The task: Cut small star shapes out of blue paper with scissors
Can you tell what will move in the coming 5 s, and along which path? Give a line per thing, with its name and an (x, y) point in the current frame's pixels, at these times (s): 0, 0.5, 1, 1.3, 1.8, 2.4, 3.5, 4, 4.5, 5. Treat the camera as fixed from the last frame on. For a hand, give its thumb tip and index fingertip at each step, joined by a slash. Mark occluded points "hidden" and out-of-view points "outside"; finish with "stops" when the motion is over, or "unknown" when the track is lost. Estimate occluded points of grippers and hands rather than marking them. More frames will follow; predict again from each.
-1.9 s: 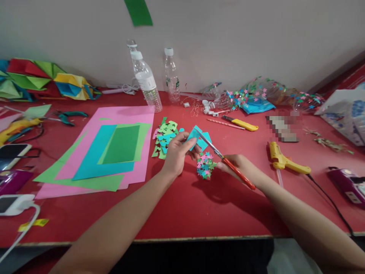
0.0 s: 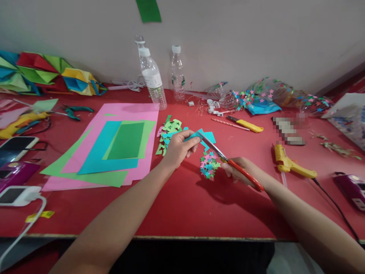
small blue paper strip: (196, 136) (196, 136) (199, 137) (200, 137) (200, 137) (199, 136) (188, 131) (186, 128) stops
left hand: (200, 138)/(197, 143) (200, 137)/(198, 143) (200, 136)/(199, 146) (202, 137)/(201, 147) (202, 137)/(202, 146) (200, 136)/(199, 144) (195, 132)/(197, 138) stops

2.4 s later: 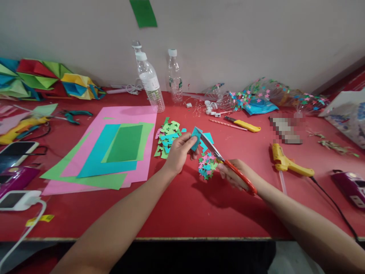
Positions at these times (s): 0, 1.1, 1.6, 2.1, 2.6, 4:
small blue paper strip: (196, 137) (185, 132) (183, 130) (183, 129) (184, 128) (184, 132)
left hand: (197, 137)/(196, 145) (192, 133)/(194, 139) (191, 135)/(192, 142) (192, 136)/(192, 142) (191, 135)/(191, 139) (191, 135)/(192, 143)

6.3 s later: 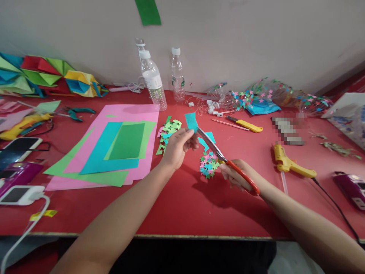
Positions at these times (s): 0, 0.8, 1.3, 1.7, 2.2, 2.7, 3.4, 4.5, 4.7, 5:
small blue paper strip: (192, 122) (197, 123) (197, 123) (197, 124) (197, 125) (194, 125) (192, 126) (197, 124) (198, 127) (201, 130)

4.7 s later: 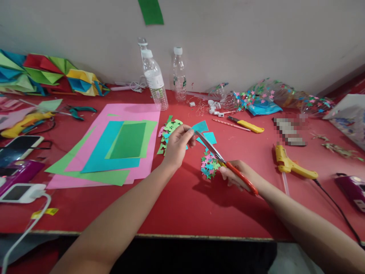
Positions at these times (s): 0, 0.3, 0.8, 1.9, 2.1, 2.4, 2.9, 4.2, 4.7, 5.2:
small blue paper strip: (200, 127) (202, 130) (203, 131) (204, 133) (204, 134) (206, 135) (205, 135) (204, 127) stops
left hand: (193, 131)/(192, 136) (195, 132)/(195, 137) (196, 133)/(195, 138) (195, 133)/(195, 138) (194, 133)/(195, 138) (195, 133)/(195, 140) (194, 133)/(195, 139) (199, 135)/(196, 139) stops

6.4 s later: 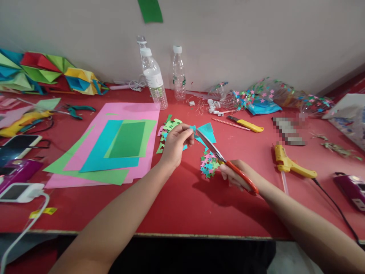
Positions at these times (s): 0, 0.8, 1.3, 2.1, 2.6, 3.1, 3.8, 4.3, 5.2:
red-handled scissors: (225, 160) (225, 161) (225, 161) (225, 160) (225, 160) (225, 160) (224, 160) (223, 160) (238, 144)
small blue paper strip: (206, 131) (208, 132) (208, 132) (209, 135) (208, 136) (207, 137) (210, 135) (210, 135) (219, 146)
left hand: (193, 131)/(191, 134) (194, 131)/(193, 135) (194, 131)/(194, 135) (196, 132)/(196, 136) (195, 132)/(194, 136) (193, 132)/(193, 135) (197, 132)/(195, 135) (199, 133)/(198, 137) (209, 143)/(207, 145)
right hand: (214, 167)/(226, 179) (215, 168)/(224, 179) (214, 167)/(224, 178) (215, 166)/(227, 179) (215, 167)/(229, 178) (214, 167)/(229, 178) (217, 165)/(223, 181) (214, 165)/(224, 182) (224, 153)/(230, 162)

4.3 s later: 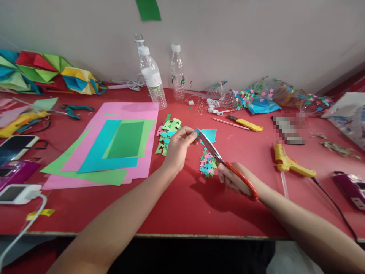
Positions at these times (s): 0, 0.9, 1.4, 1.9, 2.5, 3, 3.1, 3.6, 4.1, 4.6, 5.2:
red-handled scissors: (222, 160) (237, 144) (248, 139) (241, 144) (230, 152) (223, 159) stops
small blue paper strip: (209, 135) (218, 146) (218, 146) (219, 151) (210, 144) (192, 131) stops
left hand: (198, 133)/(197, 137) (208, 143)/(206, 145) (215, 156)/(207, 163) (218, 159)/(217, 157) (210, 147)/(210, 154) (192, 133)/(193, 139) stops
right hand: (213, 165)/(224, 182) (223, 152)/(229, 161) (232, 150)/(239, 158) (226, 154)/(232, 161) (220, 161)/(228, 170) (214, 170)/(229, 175) (214, 171)/(229, 176) (214, 168)/(226, 179) (214, 169)/(227, 179) (215, 170)/(228, 178) (215, 168)/(222, 181)

